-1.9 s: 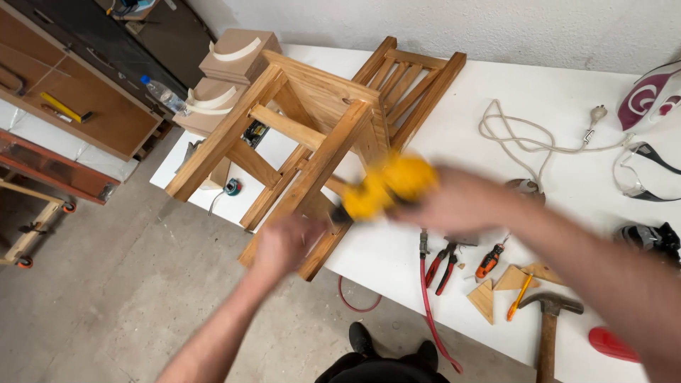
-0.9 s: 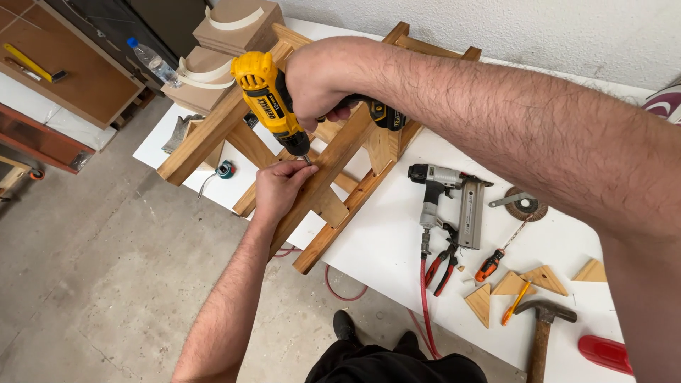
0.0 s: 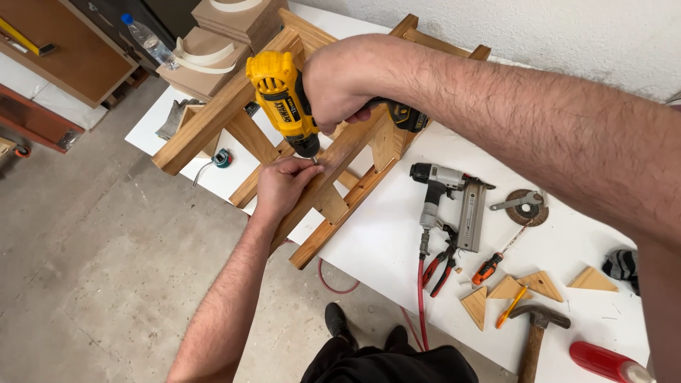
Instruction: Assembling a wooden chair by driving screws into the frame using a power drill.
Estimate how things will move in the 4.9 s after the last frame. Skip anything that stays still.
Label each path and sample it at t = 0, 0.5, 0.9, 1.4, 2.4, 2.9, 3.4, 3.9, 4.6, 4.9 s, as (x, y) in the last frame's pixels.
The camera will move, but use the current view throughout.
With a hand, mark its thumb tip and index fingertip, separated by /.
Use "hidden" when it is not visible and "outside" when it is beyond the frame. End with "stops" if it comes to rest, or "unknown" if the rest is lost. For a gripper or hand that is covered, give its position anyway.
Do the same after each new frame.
yellow and black cordless drill: (287, 101) (333, 102) (316, 89) (296, 101) (288, 108) (296, 104) (297, 100) (299, 105) (302, 109) (305, 113)
left hand: (321, 168)/(316, 164) (331, 182)/(327, 164) (321, 166)/(318, 168) (321, 167)/(316, 171) (323, 168)/(320, 164) (295, 71)/(287, 53) (296, 59)/(288, 74) (296, 69)/(288, 79) (301, 82)/(292, 88) (303, 84)/(294, 89)
right hand: (328, 131)/(352, 127) (360, 140)/(373, 130) (343, 127)/(363, 121) (332, 130)/(357, 127) (327, 132)/(342, 128) (329, 130)/(344, 123) (332, 124)/(349, 118) (336, 120)/(344, 119) (339, 128)/(346, 125) (336, 132)/(338, 127)

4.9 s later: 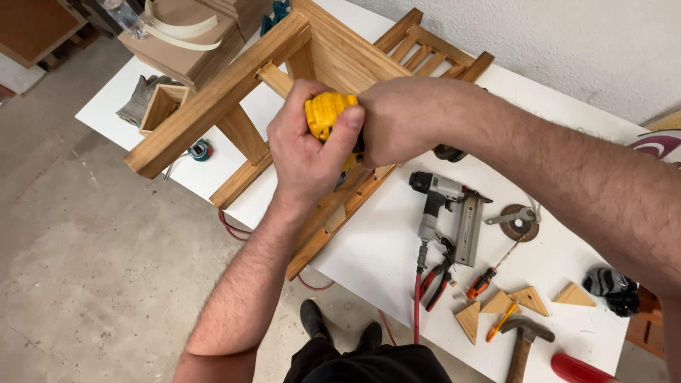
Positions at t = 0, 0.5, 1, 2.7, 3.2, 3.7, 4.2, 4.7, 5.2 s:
yellow and black cordless drill: (340, 133) (335, 131) (334, 126) hidden hidden (214, 265) (166, 250) (109, 239) (93, 271)
left hand: (355, 106)/(332, 105) (352, 107)/(329, 108) (349, 102)/(327, 103) (155, 183)/(149, 159) (191, 214)/(201, 206) (177, 125)/(190, 127) (176, 130)/(173, 132) (159, 161)/(158, 163) (146, 180)/(146, 181)
right hand: (372, 156)/(372, 149) (371, 155)/(379, 149) (362, 167)/(369, 150) unknown

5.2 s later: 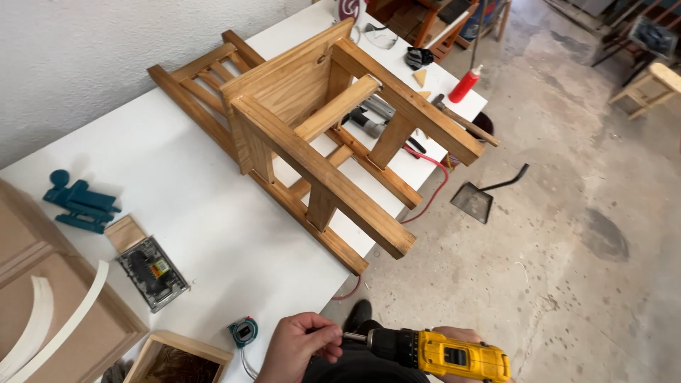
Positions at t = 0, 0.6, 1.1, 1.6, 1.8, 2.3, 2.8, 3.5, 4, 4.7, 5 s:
yellow and black cordless drill: (449, 355) (521, 207) (393, 93) (367, 114) (358, 116) (367, 111) (369, 111) (370, 115) (366, 116) (379, 99) (384, 101)
small metal screw: (339, 334) (342, 245) (344, 172) (331, 184) (332, 181) (332, 180) (331, 182) (334, 178) (334, 177) hidden hidden
left hand: (340, 328)/(339, 331) (421, 247)/(423, 244) (350, 176)/(344, 177) (340, 181)/(331, 184) (342, 179)/(332, 181) (338, 179)/(331, 182) (338, 181)/(331, 184) (341, 179)/(334, 182) (341, 179)/(335, 183) (404, 81)/(375, 78) (416, 85)/(386, 86)
right hand: (482, 340)/(493, 372) (526, 200)/(505, 185) (414, 103)/(433, 92) (389, 116)/(397, 97) (382, 118)/(384, 99) (385, 114)/(391, 95) (391, 112)/(395, 95) (391, 102)/(399, 92) (391, 106)/(392, 96) (402, 116)/(406, 110) (414, 114)/(412, 114)

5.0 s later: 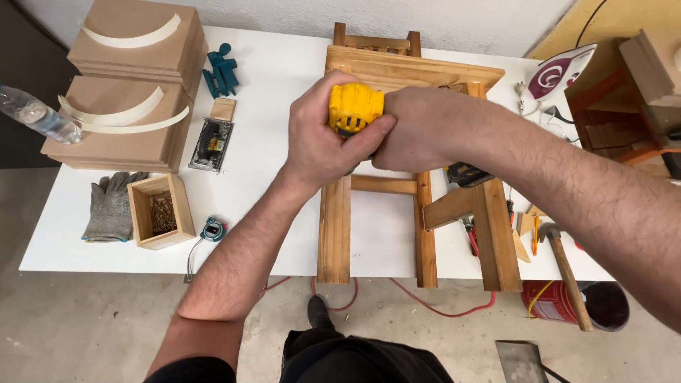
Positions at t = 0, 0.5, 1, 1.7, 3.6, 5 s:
yellow and black cordless drill: (355, 114) (364, 113) (361, 117) (379, 127) outside hidden
left hand: (391, 120)/(363, 100) (394, 119)/(368, 104) (393, 125)/(364, 108) (410, 134)/(382, 108) (157, 223)/(160, 233) (173, 308)/(164, 317)
right hand: (380, 152)/(393, 158) (381, 161)/(384, 158) (379, 154)/(385, 161) (384, 157)/(384, 161) outside/(278, 366) unknown

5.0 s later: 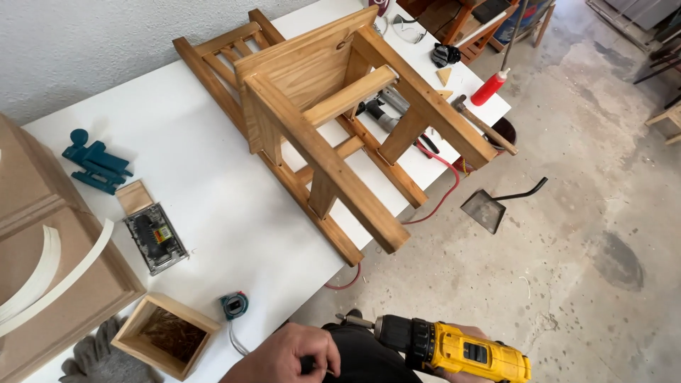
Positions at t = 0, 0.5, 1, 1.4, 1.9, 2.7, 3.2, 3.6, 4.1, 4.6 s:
yellow and black cordless drill: hidden hidden (504, 300) (495, 298) (474, 295) (444, 192) (360, 107) (343, 79) (345, 79) (349, 87)
small metal screw: (330, 371) (387, 281) (401, 273) (379, 272) (335, 265) (321, 207) (325, 164) (327, 149) stops
left hand: (324, 361)/(330, 371) (374, 273)/(367, 267) (389, 271)/(383, 268) (371, 267)/(372, 264) (333, 266)/(333, 264) (327, 217)/(327, 212) (328, 175)/(323, 166) (333, 161)/(329, 151) stops

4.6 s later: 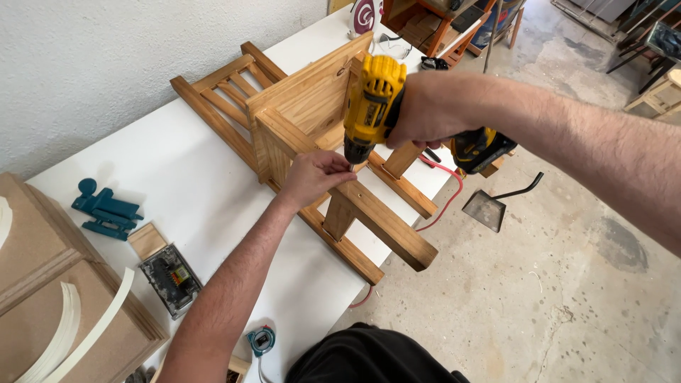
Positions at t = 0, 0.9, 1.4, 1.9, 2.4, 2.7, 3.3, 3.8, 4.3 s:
yellow and black cordless drill: (376, 106) (381, 106) (384, 108) (393, 101) (399, 103) (414, 98) (435, 112) (446, 123) (444, 123)
left hand: (356, 176)/(352, 167) (354, 179)/(353, 167) (373, 152)/(367, 119) (413, 119)/(386, 98) (420, 119)/(391, 98) (426, 118)/(407, 91) (413, 102)/(391, 92) (415, 110)/(398, 90) (413, 110)/(394, 96)
right hand: (389, 147)/(403, 144) (395, 144)/(406, 140) (393, 143)/(405, 137) (392, 142)/(402, 130) (390, 143)/(399, 136) (404, 143)/(406, 144) (461, 153)/(442, 135) (480, 166)/(448, 134) (479, 165)/(447, 136)

